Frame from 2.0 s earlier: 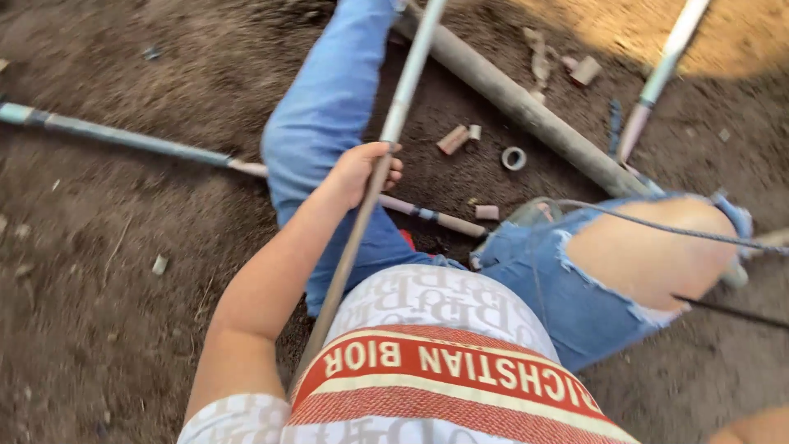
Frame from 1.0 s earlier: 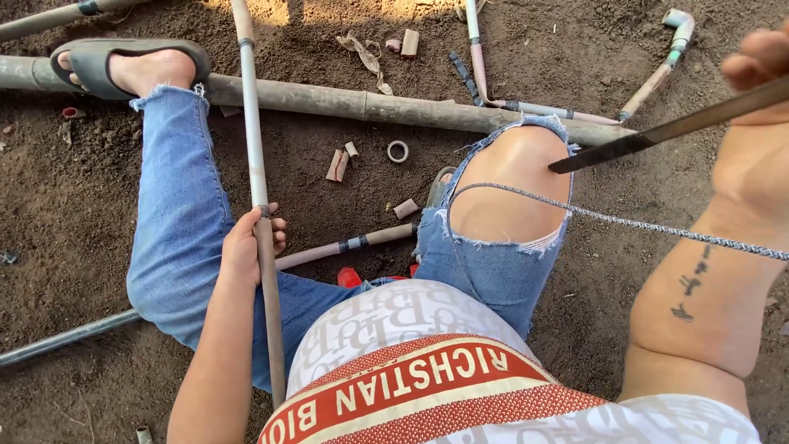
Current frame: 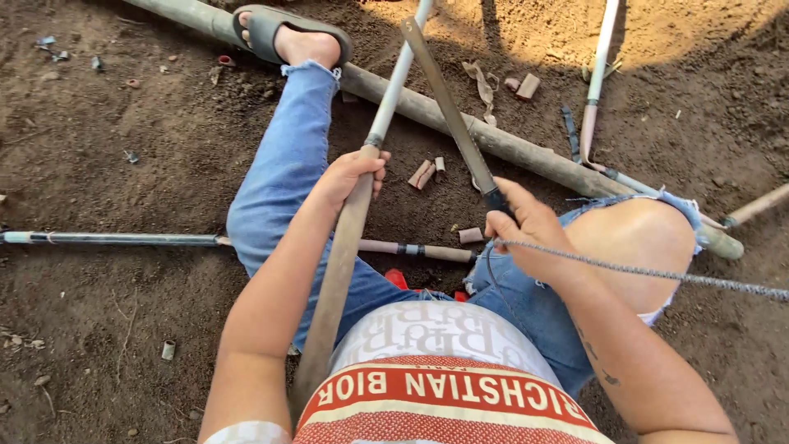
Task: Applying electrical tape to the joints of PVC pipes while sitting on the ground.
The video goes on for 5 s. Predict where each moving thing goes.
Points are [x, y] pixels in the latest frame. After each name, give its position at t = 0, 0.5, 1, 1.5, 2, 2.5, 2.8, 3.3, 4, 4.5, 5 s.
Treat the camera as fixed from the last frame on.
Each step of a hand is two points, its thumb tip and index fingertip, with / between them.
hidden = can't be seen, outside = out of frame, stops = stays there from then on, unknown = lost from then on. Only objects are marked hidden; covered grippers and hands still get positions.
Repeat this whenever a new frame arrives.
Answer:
pale PVC pipe joined to brown hose: [372, 143] [397, 163] [400, 162] [399, 161] [396, 163] [396, 160] [397, 164] [398, 166] stops
hacksaw blade with black wrapped handle: [454, 121] [414, 157] [410, 151] [409, 151] [407, 153] [404, 150] [403, 149] [401, 141] [406, 142] [405, 147] [407, 151]
left hand: [383, 166]/[387, 159] [396, 177]/[407, 173] [395, 170]/[405, 173] [392, 169]/[401, 165] [390, 168]/[399, 168] [394, 167]/[403, 170] [393, 171]/[404, 170] [392, 173]/[406, 170] [396, 178]/[408, 182] stops
right hand: [496, 214]/[491, 185] [445, 229]/[443, 191] [441, 230]/[435, 191] [443, 239]/[434, 196] [443, 240]/[433, 196] [439, 234]/[428, 192] [435, 231]/[424, 191] [434, 229]/[422, 187] [432, 226]/[423, 184] [437, 224]/[426, 185] [441, 236]/[430, 195]

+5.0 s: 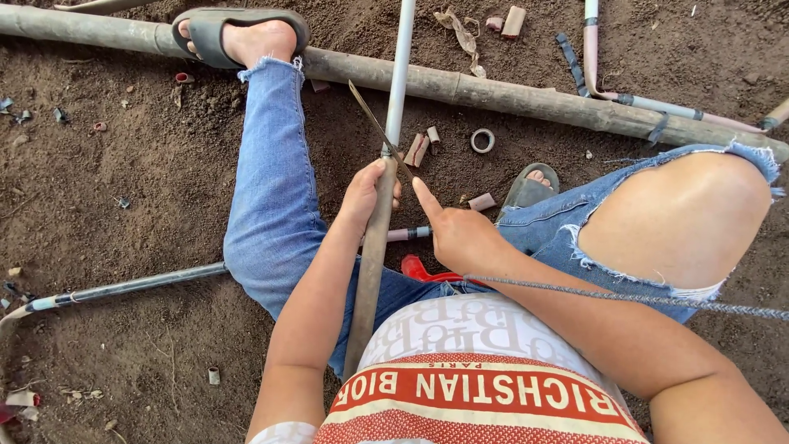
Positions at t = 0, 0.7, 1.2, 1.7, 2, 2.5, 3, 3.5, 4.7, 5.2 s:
pale PVC pipe joined to brown hose: [390, 153] [388, 156] [396, 162] [398, 162] [397, 163] [395, 179] [401, 183] [403, 189] stops
hacksaw blade with black wrapped handle: [385, 138] [376, 128] [378, 124] [381, 125] [407, 115] [425, 112] [427, 120] [430, 119] stops
left hand: [384, 165]/[398, 160] [381, 165]/[392, 172] [385, 173]/[395, 180] [388, 175]/[398, 181] [392, 172]/[406, 177] [389, 186]/[404, 190] [400, 190]/[392, 187] [390, 188]/[389, 187] [395, 188]/[395, 180] [401, 184]/[412, 197]
right hand: [441, 222]/[421, 178] [430, 213]/[413, 170] [428, 208]/[413, 166] [428, 208]/[414, 167] [439, 195]/[445, 147] [401, 128]/[413, 129] [400, 143]/[413, 143] [402, 144]/[424, 139] stops

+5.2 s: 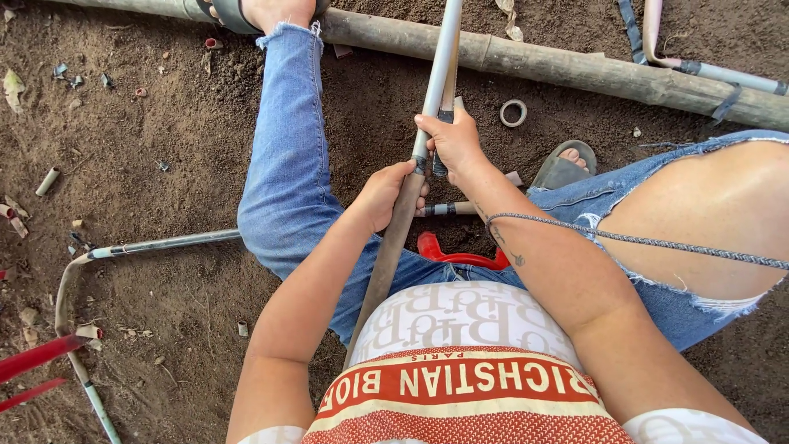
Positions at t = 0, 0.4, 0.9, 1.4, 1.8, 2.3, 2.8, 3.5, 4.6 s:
hacksaw blade with black wrapped handle: [450, 86] [483, 75] [420, 139] [415, 146] [412, 150] [412, 147] [410, 147] [407, 149] [413, 148]
right hand: [417, 116]/[434, 110] [457, 115]/[459, 114] [466, 221]/[460, 173] [467, 234]/[451, 186] [469, 239]/[452, 190] [468, 234]/[450, 188] [462, 229]/[443, 185] stops

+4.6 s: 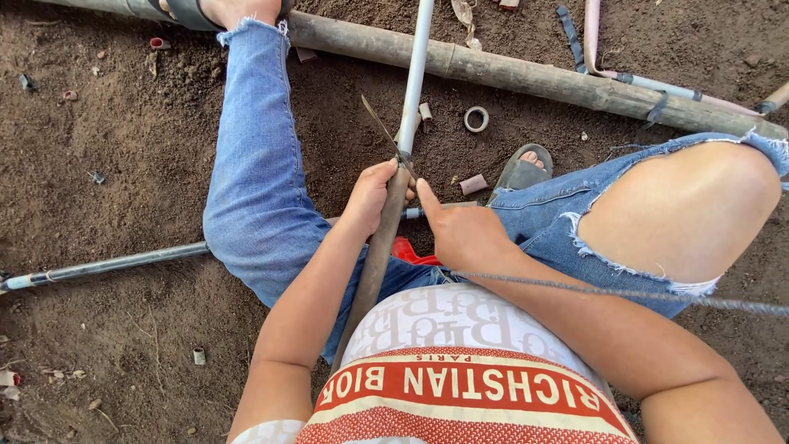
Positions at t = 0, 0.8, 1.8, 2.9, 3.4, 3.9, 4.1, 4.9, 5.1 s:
pale PVC pipe joined to brown hose: [403, 158] [404, 159] [406, 156] [405, 157] [406, 158] [415, 146] [417, 146] [400, 142] [400, 145]
hacksaw blade with black wrapped handle: [393, 146] [397, 137] [416, 126] [423, 122] [424, 124] [435, 125] [438, 124] [445, 140] [457, 144]
left hand: [394, 163]/[408, 168] [392, 163]/[408, 166] [395, 154]/[400, 151] [397, 156]/[401, 152] [399, 154]/[397, 158] [403, 147]/[404, 145] [408, 146]/[410, 142] [395, 146]/[395, 145] [395, 150]/[395, 142]
right hand: [446, 223]/[423, 180] [447, 217]/[436, 170] [410, 156]/[419, 144] [414, 159]/[426, 140] [416, 162]/[427, 141] [422, 160]/[431, 135] [426, 163]/[437, 138] [442, 188]/[459, 158] [454, 197]/[471, 165]

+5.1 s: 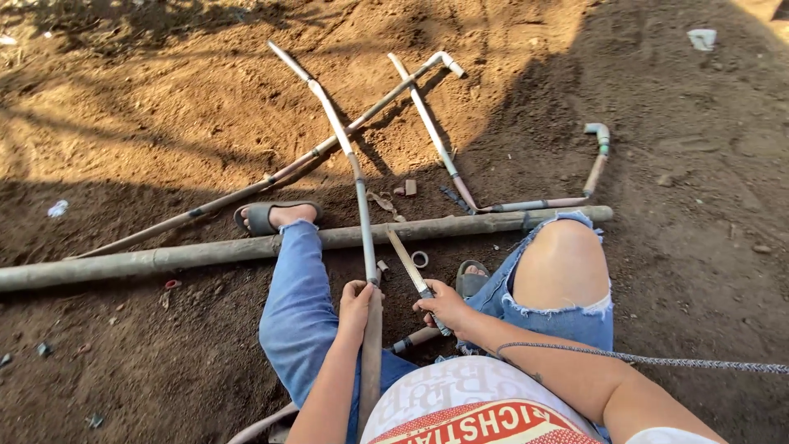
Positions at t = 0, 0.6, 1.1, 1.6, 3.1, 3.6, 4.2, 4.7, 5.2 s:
hacksaw blade with black wrapped handle: [411, 269] [408, 274] [405, 261] [379, 270] [369, 267] [374, 271] [396, 265] [396, 259] [396, 279]
left hand: [369, 286]/[368, 284] [368, 294]/[368, 290] [367, 301]/[375, 305] [369, 287]/[383, 295] [369, 280]/[386, 286] [359, 283]/[377, 288] [378, 276]/[382, 282] stops
right hand: [421, 303]/[426, 284] [432, 318]/[431, 293] [432, 308]/[429, 279] [440, 320]/[422, 289] [434, 327]/[410, 298] [426, 318]/[403, 294] [434, 311]/[428, 274] [440, 308]/[433, 296] [438, 309]/[428, 309]

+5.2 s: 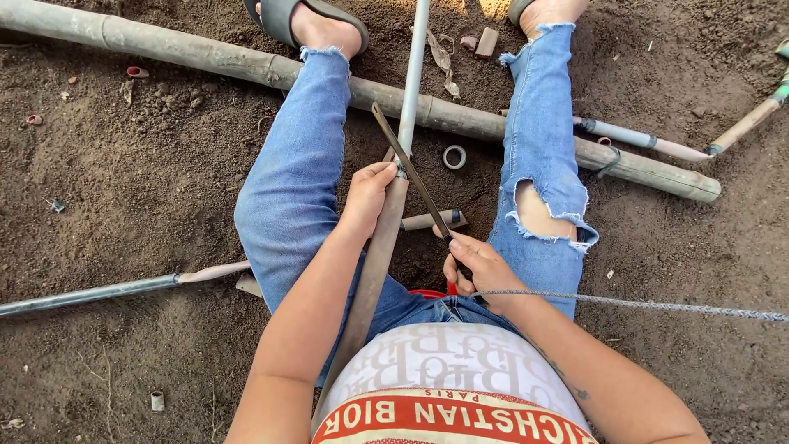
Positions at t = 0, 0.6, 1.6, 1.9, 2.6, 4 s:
hacksaw blade with black wrapped handle: [415, 179] [419, 183] [423, 192] [422, 195] [413, 179] [422, 169]
left hand: [390, 166]/[397, 166] [404, 173]/[396, 166] [394, 164]/[397, 170] [391, 165]/[394, 171] stops
right hand: [455, 240]/[442, 226] [458, 245]/[445, 230] [459, 243]/[450, 225] [455, 246]/[447, 226] [442, 227]/[435, 206] [480, 244]/[472, 206]

